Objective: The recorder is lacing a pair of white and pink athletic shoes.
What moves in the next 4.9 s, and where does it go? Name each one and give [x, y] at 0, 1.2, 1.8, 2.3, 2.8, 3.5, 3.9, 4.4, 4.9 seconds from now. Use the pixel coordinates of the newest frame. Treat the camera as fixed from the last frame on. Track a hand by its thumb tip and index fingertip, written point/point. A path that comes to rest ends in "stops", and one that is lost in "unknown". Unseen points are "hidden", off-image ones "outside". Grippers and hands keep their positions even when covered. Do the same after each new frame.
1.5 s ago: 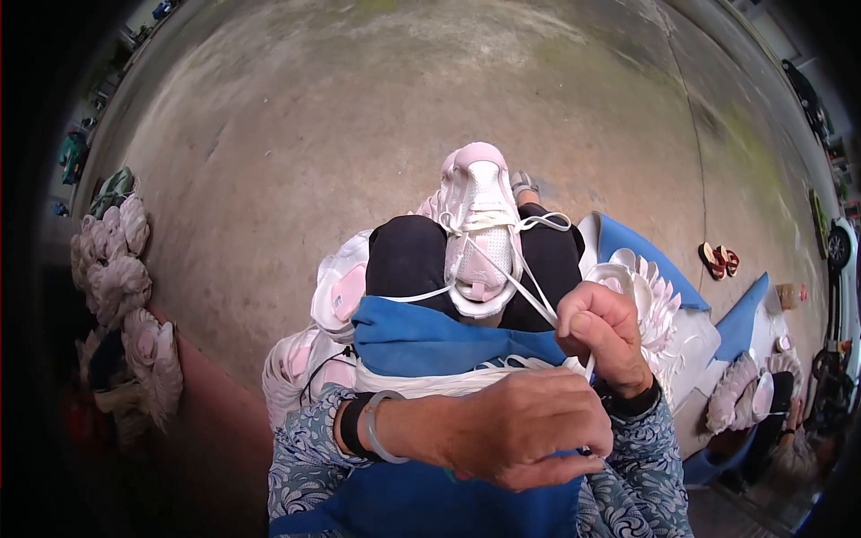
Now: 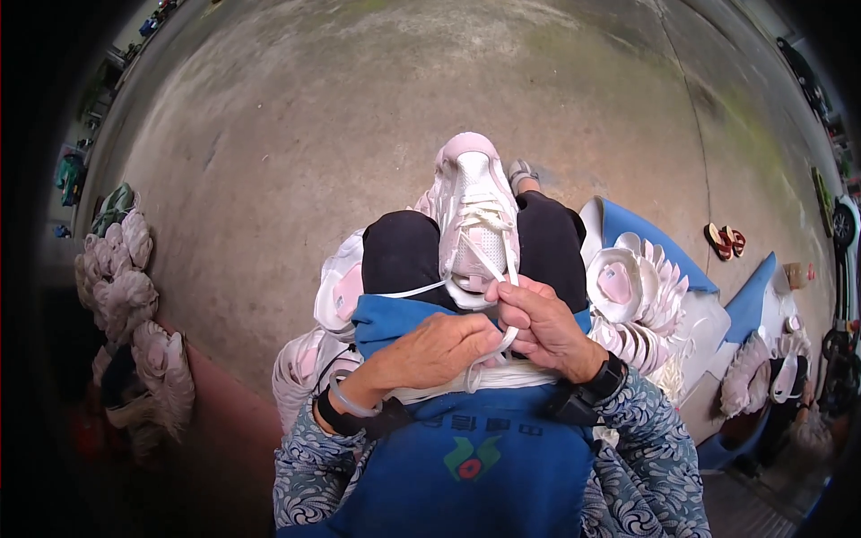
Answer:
flat white shoelace: [490, 256] [481, 234] [474, 232] [473, 234] [475, 231] [478, 225] [473, 231] [472, 221] [471, 221]
left hand: [491, 329]/[485, 345] [480, 265]/[489, 278] [483, 286]/[483, 302] [458, 301]/[458, 318] [456, 296]/[468, 317] [209, 265]/[225, 269] [147, 306]/[157, 277] [457, 293]/[463, 280] [461, 285]/[473, 270]
right hand: [511, 277]/[489, 292] [519, 273]/[523, 270] [494, 228]/[499, 222] [509, 216]/[513, 222] [511, 248]/[518, 228] [709, 196]/[688, 196] [774, 211]/[754, 194] [521, 256]/[516, 244] [513, 248]/[514, 241]

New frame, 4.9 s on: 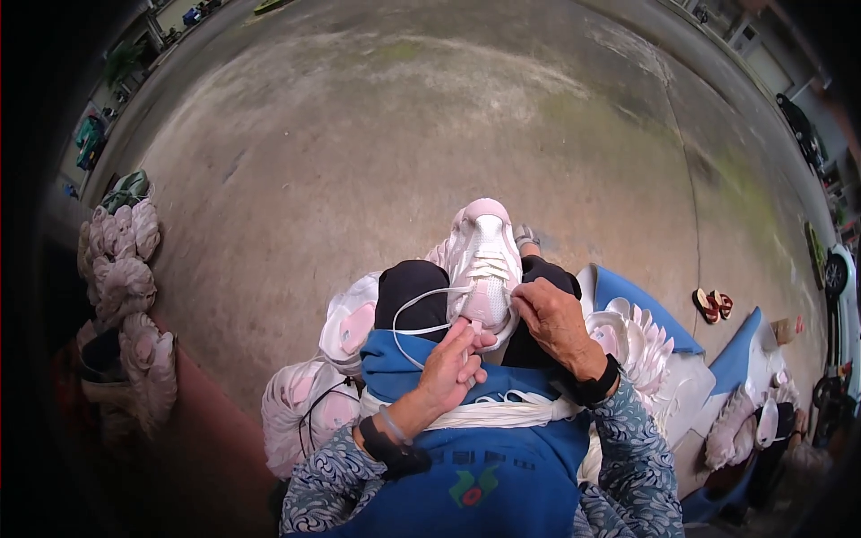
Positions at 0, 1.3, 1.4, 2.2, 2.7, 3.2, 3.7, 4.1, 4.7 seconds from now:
flat white shoelace: [483, 274] [481, 273] [481, 274] [480, 272] [474, 275] [466, 284] [469, 285] [473, 286] [455, 332]
left hand: [468, 330]/[478, 319] [475, 310]/[482, 316] [473, 311]/[479, 315] [493, 317]/[489, 308] [495, 321]/[489, 313] [494, 325]/[488, 314] [470, 309]/[493, 331] [379, 333]/[395, 359] [428, 389]/[430, 406]
right hand: [518, 301]/[519, 296] [504, 284]/[512, 285] [501, 286]/[509, 288] [502, 293]/[501, 283] [489, 297]/[487, 288] [487, 290]/[489, 282] [376, 459]/[390, 458] [468, 370]/[474, 367] [467, 303]/[462, 291]

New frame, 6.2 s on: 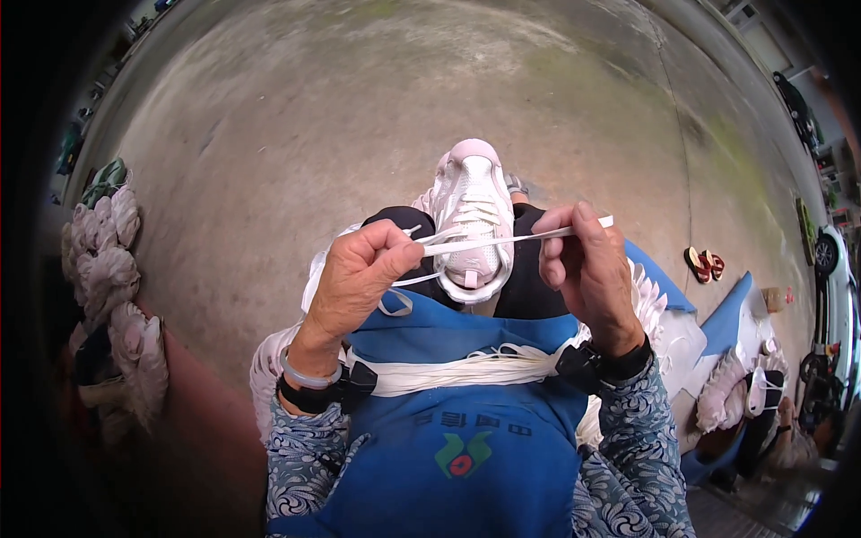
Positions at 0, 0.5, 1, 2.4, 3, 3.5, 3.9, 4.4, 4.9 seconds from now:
flat white shoelace: [470, 239] [462, 222] [454, 232] [470, 217] stops
left hand: [417, 245]/[414, 262] [437, 252]/[447, 233] [455, 289]/[454, 286] [455, 236]/[450, 235] [454, 246]/[449, 243] [458, 245]/[457, 239] [456, 242]/[454, 242] stops
right hand: [582, 202]/[537, 228] [486, 261]/[470, 271] [477, 290]/[465, 289] [490, 265]/[480, 280] [490, 266]/[484, 286] stops

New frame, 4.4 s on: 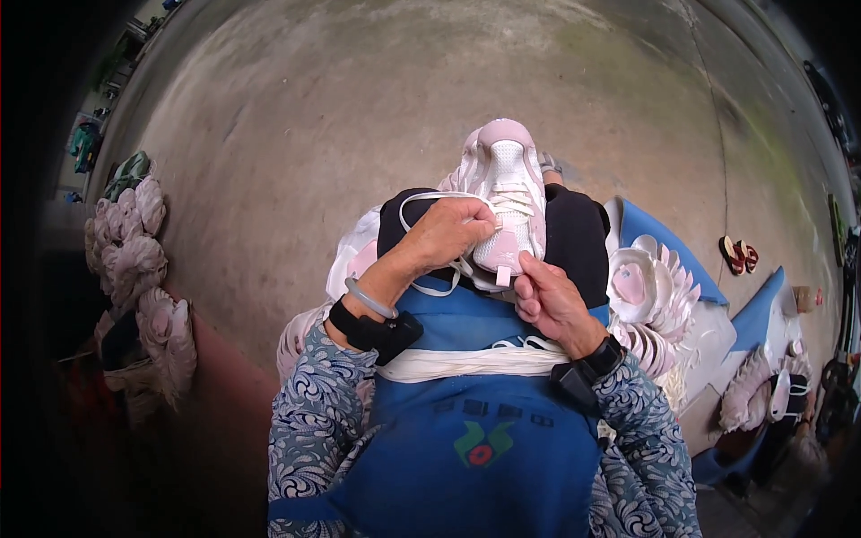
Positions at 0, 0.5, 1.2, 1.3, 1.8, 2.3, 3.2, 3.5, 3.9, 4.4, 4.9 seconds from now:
left hand: [493, 227]/[490, 229] [492, 222]/[490, 226] [495, 222]/[493, 208] [496, 222]/[493, 209] [492, 309]/[494, 303] [484, 270]/[496, 263] [499, 248]/[501, 258] [500, 251]/[503, 265] [504, 251]/[506, 259] [501, 271]/[507, 276] [483, 223]/[473, 218]
right hand: [524, 252]/[517, 271] [525, 253]/[518, 271] [525, 251]/[518, 271] [525, 251]/[516, 270] [527, 258]/[521, 266] [524, 232]/[525, 222] [522, 230]/[524, 223] [590, 203]/[586, 207] [669, 188]/[664, 192] [722, 236]/[720, 242] [565, 222]/[565, 211]

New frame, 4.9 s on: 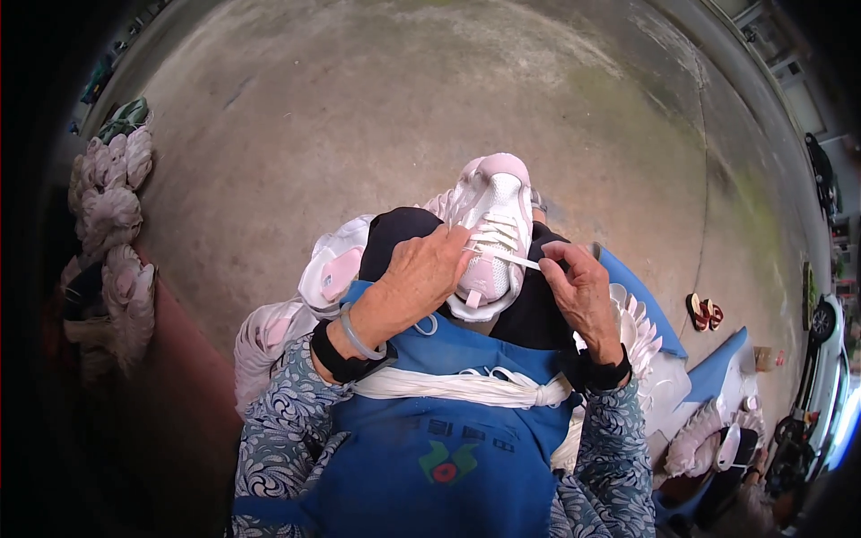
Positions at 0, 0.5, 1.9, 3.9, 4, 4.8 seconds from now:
left hand: [469, 253]/[460, 246] [445, 250]/[439, 246] [461, 274]/[466, 291] [453, 273]/[457, 268] [453, 273]/[458, 267] [494, 264]/[496, 251]
right hand: [547, 264]/[549, 253] [539, 266]/[541, 256] [507, 287]/[516, 275] [542, 286]/[544, 281] [540, 282]/[541, 277] [529, 262]/[532, 260]

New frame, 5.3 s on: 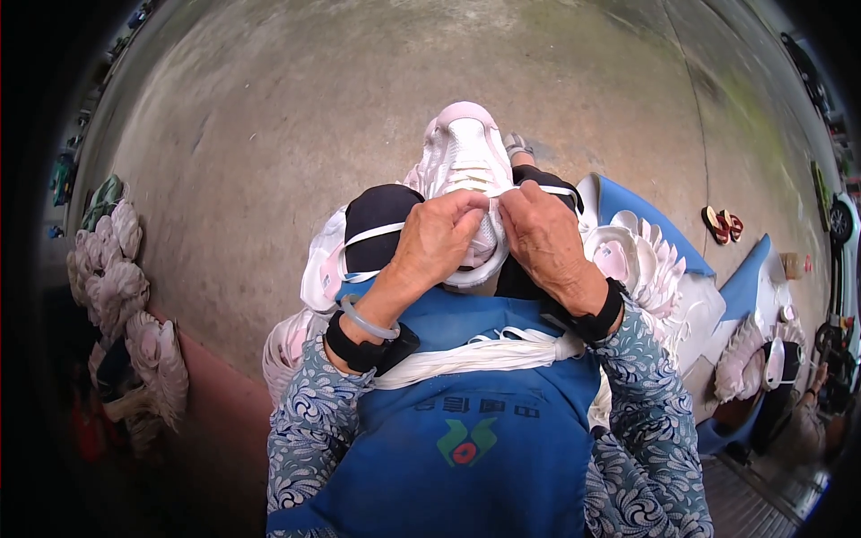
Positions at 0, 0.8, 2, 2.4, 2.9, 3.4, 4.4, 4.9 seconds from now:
flat white shoelace: [468, 180] [471, 183] [445, 205] [469, 200] stops
left hand: [477, 213]/[482, 202] [479, 219]/[471, 213] [434, 282]/[442, 278] [457, 276]/[456, 256] [448, 257]/[459, 254] [466, 249]/[464, 262] [465, 250]/[463, 267] [456, 272]/[473, 279]
right hand: [504, 212]/[513, 208] [503, 234]/[504, 213] outside [785, 377]/[766, 389] [504, 217]/[509, 201] [498, 200]/[500, 204] [475, 298]/[482, 297] [478, 282]/[478, 281]

